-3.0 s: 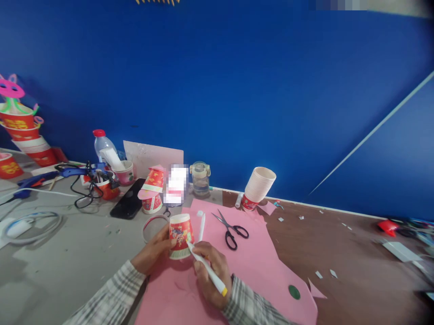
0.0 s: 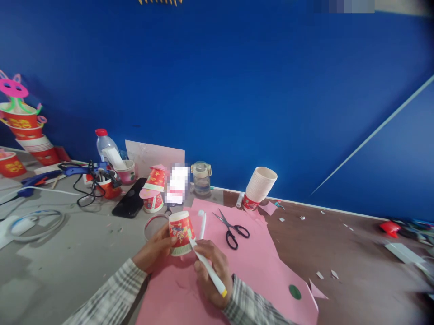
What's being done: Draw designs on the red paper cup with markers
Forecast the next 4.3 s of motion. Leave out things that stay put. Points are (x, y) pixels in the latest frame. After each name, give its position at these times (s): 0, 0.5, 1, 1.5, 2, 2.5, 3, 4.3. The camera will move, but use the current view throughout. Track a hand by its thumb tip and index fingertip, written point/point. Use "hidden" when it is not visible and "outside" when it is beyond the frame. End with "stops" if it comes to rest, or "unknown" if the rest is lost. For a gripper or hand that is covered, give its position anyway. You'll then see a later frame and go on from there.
white marker with yellow end: (208, 267) (205, 266) (205, 267) (207, 267) (216, 258) (212, 267) (204, 266) (210, 261)
left hand: (179, 238)/(185, 219) (179, 240)/(185, 221) (180, 241)/(185, 223) (181, 242)/(185, 221) (176, 235)/(182, 219) (175, 237)/(183, 219) (174, 235)/(182, 219) (185, 245)/(185, 220)
right hand: (197, 260)/(194, 250) (194, 261)/(190, 252) (194, 260)/(189, 253) (196, 259)/(193, 250) (206, 249)/(203, 233) (198, 258)/(196, 241) (191, 267)/(192, 244) (200, 253)/(196, 237)

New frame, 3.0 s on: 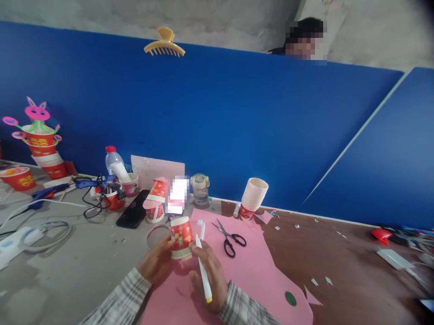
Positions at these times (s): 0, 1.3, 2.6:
red patterned paper cup: (181, 238) (184, 235) (190, 234)
white marker with yellow end: (203, 270) (209, 266) (213, 253)
left hand: (176, 242)/(183, 227) (186, 252)/(186, 229) (185, 249)/(184, 226)
right hand: (191, 273)/(193, 249) (200, 259)/(196, 244) (202, 251)/(204, 235)

